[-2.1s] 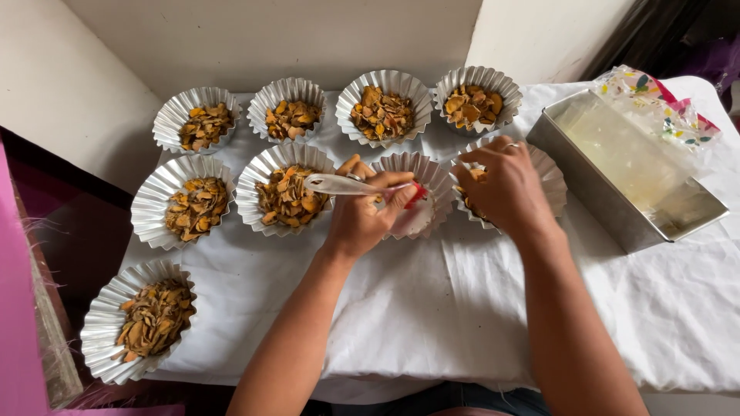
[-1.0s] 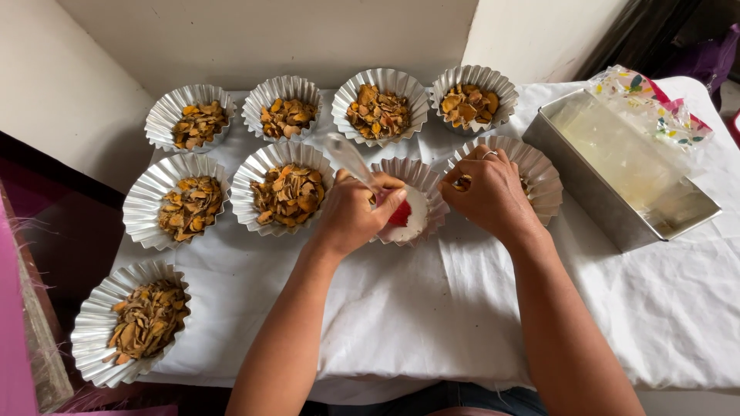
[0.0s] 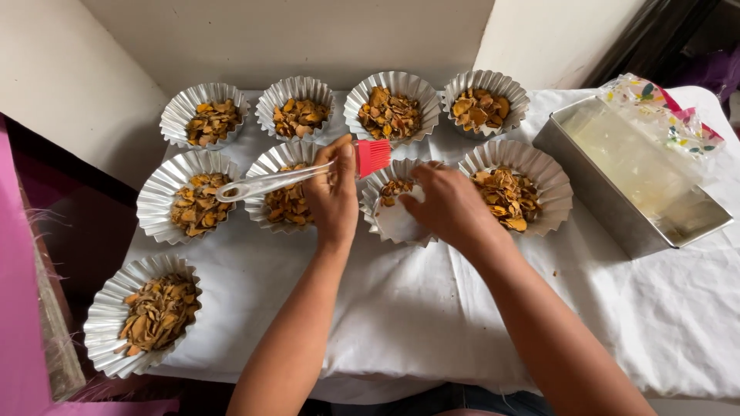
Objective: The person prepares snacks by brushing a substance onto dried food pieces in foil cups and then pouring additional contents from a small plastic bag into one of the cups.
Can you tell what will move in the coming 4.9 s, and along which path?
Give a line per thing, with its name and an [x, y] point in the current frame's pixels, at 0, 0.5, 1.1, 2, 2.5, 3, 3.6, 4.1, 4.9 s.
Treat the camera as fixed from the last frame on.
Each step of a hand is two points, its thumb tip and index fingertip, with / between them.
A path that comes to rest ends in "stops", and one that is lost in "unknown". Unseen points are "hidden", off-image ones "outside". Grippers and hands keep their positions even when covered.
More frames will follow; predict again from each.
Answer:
red silicone brush with clear handle: [310, 172] [317, 176] [310, 177] [379, 179] [310, 178] [316, 180] [315, 180] [299, 173] [315, 166]
left hand: [350, 147]/[353, 140] [348, 151]/[349, 143] [343, 150]/[348, 142] [403, 179]/[399, 182] [343, 152]/[350, 144] [345, 158]/[346, 143] [343, 157]/[344, 143] [320, 152]/[334, 141] [349, 154]/[363, 153]
right hand: [403, 197]/[410, 184] [374, 209]/[386, 189] [391, 192]/[388, 182] [508, 169]/[511, 163] [431, 178]/[431, 163] [375, 214]/[380, 200] [374, 209]/[382, 208] [411, 179]/[413, 173] [527, 181]/[522, 187]

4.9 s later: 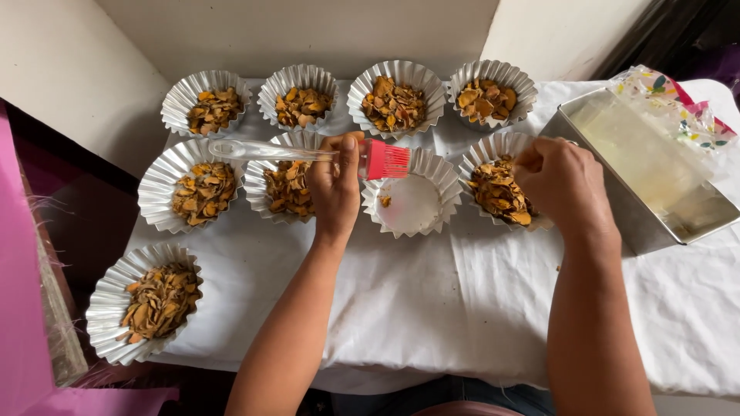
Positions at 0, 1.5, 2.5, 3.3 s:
red silicone brush with clear handle: [314, 155] [313, 164] [301, 161] [287, 162]
empty fluted metal cup: [412, 194] [412, 194] [412, 194] [528, 295]
left hand: [349, 142]/[364, 142] [354, 146]/[364, 147] [341, 141]/[353, 141] [326, 141]/[340, 138]
right hand: [530, 172]/[524, 178] [421, 166]/[420, 168] [469, 189]/[461, 180] [540, 375]/[532, 351]

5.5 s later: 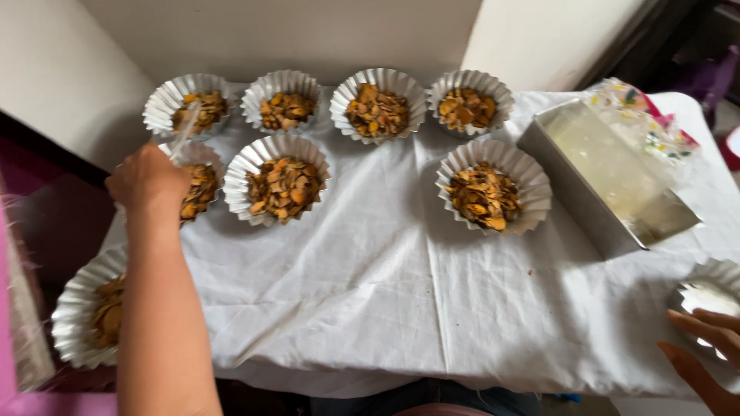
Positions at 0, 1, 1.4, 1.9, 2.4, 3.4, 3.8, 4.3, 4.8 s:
red silicone brush with clear handle: [177, 144] [178, 170] stops
fluted metal cup of dried slices: [494, 187] [491, 186] [433, 197] [412, 191] stops
small clear plastic bag: hidden [610, 152] [610, 118] [455, 174] [464, 172] [463, 196] [481, 174] [479, 173] [472, 177]
left hand: [185, 170]/[169, 169] [446, 218]/[463, 210] [396, 226]/[402, 222] [394, 239]/[393, 205] [447, 176]/[431, 126] [478, 230]/[478, 190] [427, 178]/[426, 153] [413, 190]/[391, 185] [419, 200]/[400, 189]

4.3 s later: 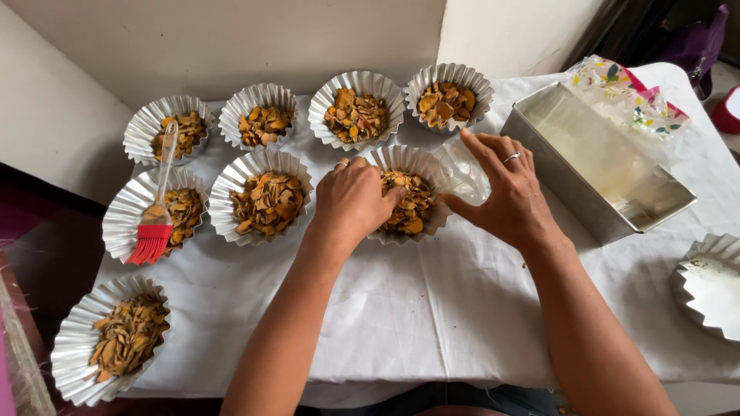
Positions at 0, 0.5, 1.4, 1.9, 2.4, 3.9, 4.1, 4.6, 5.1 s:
small clear plastic bag: [461, 171] [455, 176] [440, 182] [430, 188] [435, 186] [459, 174] [456, 172] [440, 184] [435, 185]
left hand: [398, 195]/[376, 191] [405, 203]/[386, 193] [405, 186]/[397, 189] [417, 190]/[406, 194] [404, 164]/[411, 167] [409, 218]/[390, 209] [403, 207]/[391, 203] [402, 157]/[408, 155] [420, 169]/[419, 155]
right hand: [446, 199]/[462, 133] [441, 205]/[450, 141] [433, 207]/[439, 142] [424, 214]/[427, 151] [421, 215]/[437, 144] [437, 206]/[462, 132] [436, 207]/[458, 135] [419, 210]/[446, 142] [410, 211]/[443, 147]

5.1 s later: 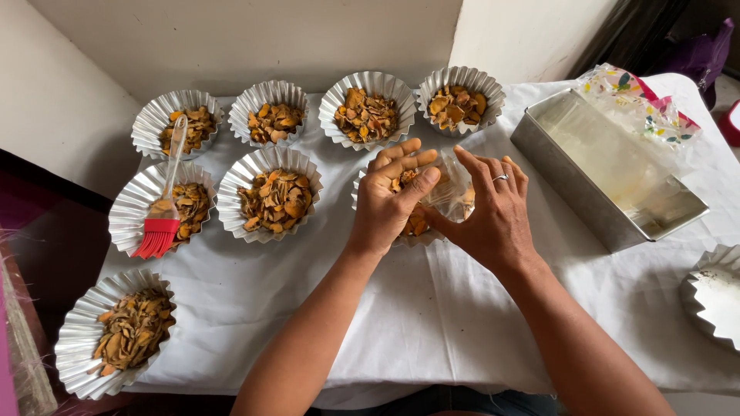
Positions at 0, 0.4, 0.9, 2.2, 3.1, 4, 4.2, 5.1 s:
small clear plastic bag: [449, 187] [482, 166] [476, 171] [451, 190] [484, 163] [475, 171] [473, 171] [453, 184]
left hand: [436, 171]/[434, 156] [400, 174]/[395, 165] [396, 220]/[382, 201] [435, 178]/[429, 171] [427, 207]/[411, 172] [426, 219]/[406, 189] [419, 211]/[403, 197] [416, 167]/[412, 181]
right hand: [422, 212]/[458, 150] [446, 194]/[498, 129] [448, 198]/[486, 138] [424, 217]/[455, 150] [453, 185]/[502, 133] [446, 196]/[485, 134] [445, 199]/[483, 136] [432, 210]/[459, 145]

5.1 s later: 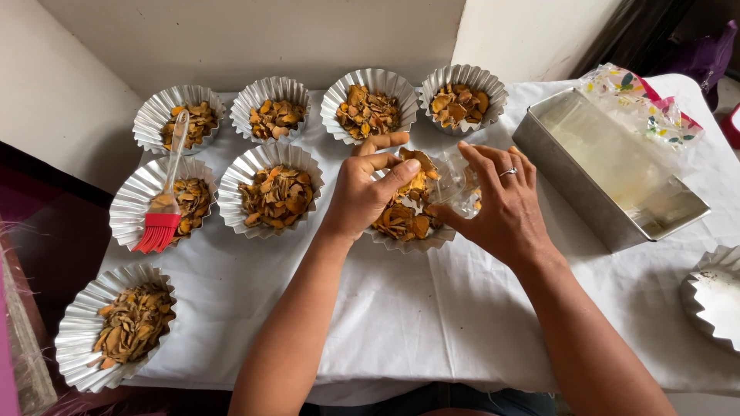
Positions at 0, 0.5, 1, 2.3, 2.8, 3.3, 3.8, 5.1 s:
left hand: [419, 165]/[414, 179] [429, 177]/[420, 192] [421, 161]/[429, 179] [409, 229]/[383, 202] [416, 219]/[397, 190] [410, 207]/[400, 196] [426, 184]/[411, 193] [435, 204]/[440, 172]
right hand: [434, 209]/[462, 143] [429, 214]/[448, 154] [431, 216]/[459, 147] [442, 208]/[466, 141] [440, 211]/[463, 146] [442, 213]/[464, 147] [436, 212]/[456, 147] [432, 217]/[455, 148]

